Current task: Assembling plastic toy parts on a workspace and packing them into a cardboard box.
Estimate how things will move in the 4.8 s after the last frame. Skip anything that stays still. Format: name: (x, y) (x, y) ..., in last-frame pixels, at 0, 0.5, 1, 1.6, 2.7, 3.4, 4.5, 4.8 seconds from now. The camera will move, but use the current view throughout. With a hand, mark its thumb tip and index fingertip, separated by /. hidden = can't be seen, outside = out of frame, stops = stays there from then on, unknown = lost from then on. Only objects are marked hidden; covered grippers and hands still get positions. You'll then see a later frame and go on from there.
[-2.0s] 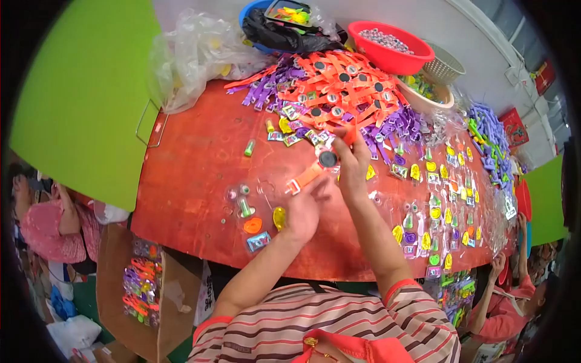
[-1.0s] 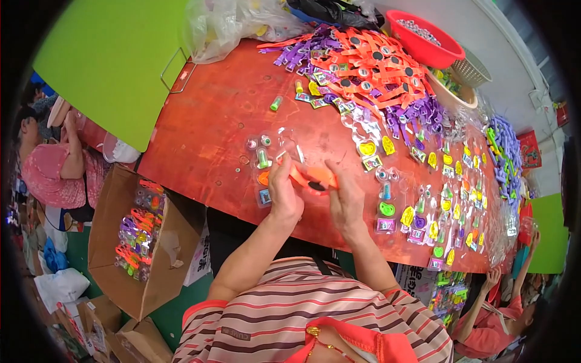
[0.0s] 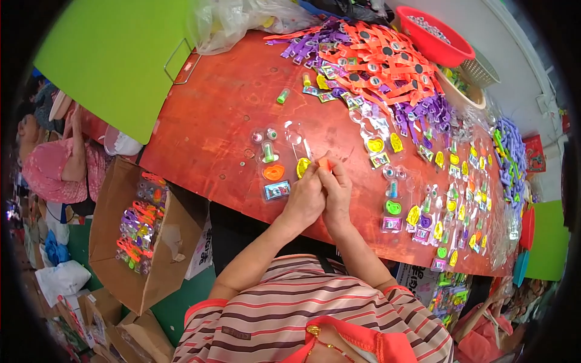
orange toy watch: (324, 166) (296, 177) (298, 192) (301, 145) hidden (291, 136) (290, 121) (290, 121)
clear blister tray with yellow pacifier: (379, 137) (379, 137) (379, 137) (379, 137) (379, 137) (383, 138) (325, 155) (324, 155)
left hand: (327, 176)/(326, 170) (283, 171)/(285, 155) (289, 164)/(296, 149) (309, 171)/(294, 139) (320, 193)/(311, 167) (310, 186)/(301, 161) (326, 192)/(329, 169) (322, 197)/(326, 173)
right hand: (322, 168)/(317, 162) (339, 192)/(331, 196) (312, 170)/(309, 156) (305, 134)/(308, 132) (277, 141)/(265, 137) (343, 130)/(344, 115) (346, 153)/(349, 149) (367, 135)/(370, 132)

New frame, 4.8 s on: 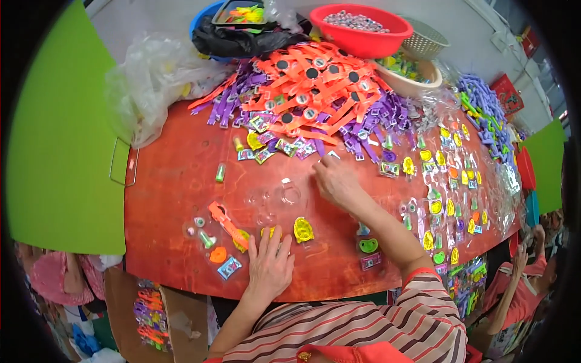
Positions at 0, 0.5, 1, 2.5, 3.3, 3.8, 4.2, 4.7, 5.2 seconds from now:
left hand: (292, 258)/(288, 236) (279, 239)/(281, 215) (248, 161)/(253, 137) (299, 180)/(307, 164) (313, 154)/(324, 138) (296, 163)/(306, 145) (304, 183)/(315, 164) (315, 230)/(330, 210) (316, 253)/(329, 234)
right hand: (320, 176)/(322, 172) (315, 160)/(314, 151) (360, 148)/(362, 148) (357, 149)/(364, 143) (361, 146)/(362, 145) (365, 166)/(366, 163) (368, 159)/(365, 150) (369, 156)/(371, 150) (367, 163)/(367, 156)

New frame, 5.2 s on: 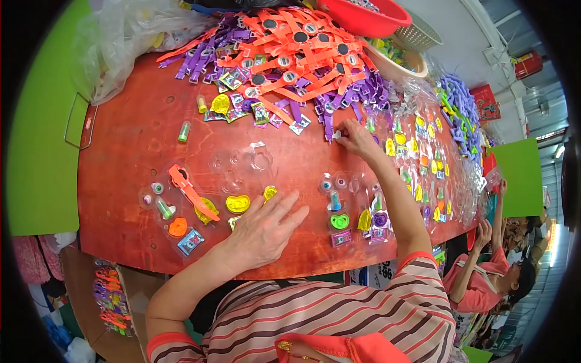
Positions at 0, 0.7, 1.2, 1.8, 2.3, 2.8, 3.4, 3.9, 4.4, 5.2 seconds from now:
small white plastic handle: (337, 135) (337, 137) (327, 142) (313, 148) hidden hidden hidden (244, 179) (231, 184) (231, 184)
left hand: (288, 229)/(303, 208) (286, 237)/(301, 219) (295, 244)/(310, 226) (298, 250)/(311, 231) (300, 253)/(311, 233) (283, 233)/(288, 210) (259, 215)/(260, 191) (251, 219)/(251, 206) (266, 234)/(262, 211) (231, 203)/(236, 183)
right hand: (339, 138)/(340, 131) (338, 139)/(341, 133) (335, 141)/(339, 135) (321, 151)/(322, 147) (300, 145)/(302, 146) (307, 136)/(309, 137) (272, 208)/(266, 207) (257, 174)/(262, 173) (233, 182)/(224, 168) (348, 13)/(350, 15)

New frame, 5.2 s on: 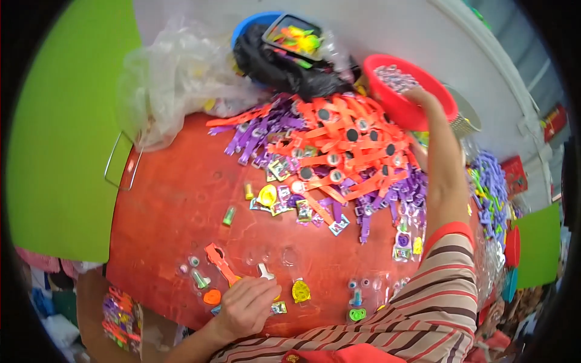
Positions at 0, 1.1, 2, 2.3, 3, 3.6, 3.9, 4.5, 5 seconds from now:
handful of toy eyeballs: hidden hidden (270, 316) (266, 307) (263, 297) hidden hidden hidden hidden
pink toy eyeball: hidden hidden hidden (262, 297) (257, 277) (260, 259) (260, 259) hidden hidden
left hand: (264, 300)/(272, 287) (270, 260)/(291, 249) (260, 299)/(278, 290) (248, 285)/(263, 283) (243, 276)/(258, 268) (238, 300)/(249, 300) (242, 281)/(241, 276) (233, 276)/(231, 270) (218, 269)/(214, 263)
right hand: (379, 93)/(379, 94) (290, 289)/(284, 267) (272, 266)/(266, 248) (271, 304)/(260, 290) (261, 281)/(254, 271) (277, 253)/(271, 243) (253, 239)/(250, 231) (258, 264)/(252, 254) (240, 259)/(239, 252)

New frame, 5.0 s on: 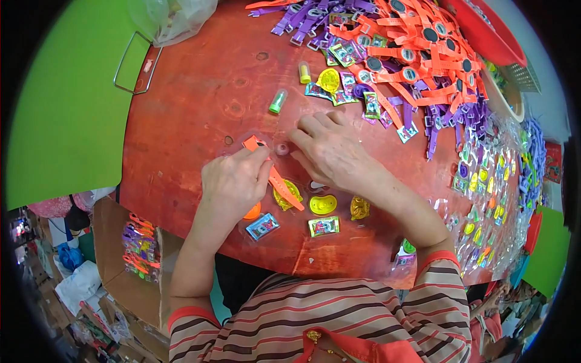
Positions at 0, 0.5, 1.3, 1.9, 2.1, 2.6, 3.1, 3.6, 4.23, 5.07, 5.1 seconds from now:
small green-capped tube: (278, 102) (278, 102) (278, 102) (278, 102) (278, 102) (278, 102) (278, 102) (306, 131) (319, 168) (318, 176) (318, 176)
left hand: (268, 162)/(264, 155) (265, 170)/(262, 160) (303, 184)/(314, 164) (303, 185)/(312, 167) (304, 186)/(311, 169) (303, 185)/(314, 165) (307, 189)/(313, 172) (274, 187)/(281, 169) (302, 193)/(308, 177) (241, 114)/(256, 101) (242, 117)/(258, 103)
right hand: (298, 152)/(299, 142) (301, 145)/(303, 136) (335, 163)/(335, 148) (335, 165)/(333, 155) (338, 175)/(331, 163) (341, 177)/(333, 162) (323, 153)/(314, 139) (316, 136)/(301, 126) (337, 188)/(321, 174) (279, 84)/(284, 80) (280, 85)/(285, 81)

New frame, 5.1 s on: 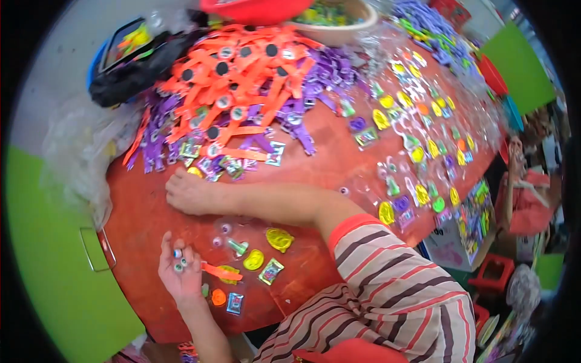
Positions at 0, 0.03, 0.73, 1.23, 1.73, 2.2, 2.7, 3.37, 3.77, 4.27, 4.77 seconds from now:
handful of toy eyeballs: (179, 260) (181, 260) (319, 268) (308, 280) (310, 288) (306, 286) (252, 251) hidden hidden hidden hidden
clear blister tray with green pacifier: (361, 227) (361, 227) (361, 227) (340, 220) (327, 225) stops
clear blister tray with purple pacifier: (404, 191) (404, 191) (404, 191) (404, 191) (388, 197) (372, 200) (375, 204) stops
orange toy watch: (214, 150) (214, 150) (214, 150) (214, 150) (214, 150) (214, 150) (214, 150) (214, 150) (214, 150) (214, 150) (250, 150)
left hand: (168, 242)/(169, 228) (169, 242)/(171, 228) (317, 253)/(322, 239) (304, 268)/(306, 253) (302, 278)/(308, 264) (303, 280)/(304, 264) (236, 233)/(251, 231) (256, 212)/(256, 193) (206, 250)/(204, 235) (250, 262)/(250, 248) (227, 215)/(232, 191)
right hand: (182, 197)/(184, 191) (183, 198)/(185, 191) (339, 262)/(338, 242) (323, 255)/(327, 225) (367, 210)/(380, 186) (344, 235)/(341, 213) (287, 242)/(268, 229) outside (247, 119)/(245, 112) (252, 147)/(253, 136) (257, 199)/(256, 197)

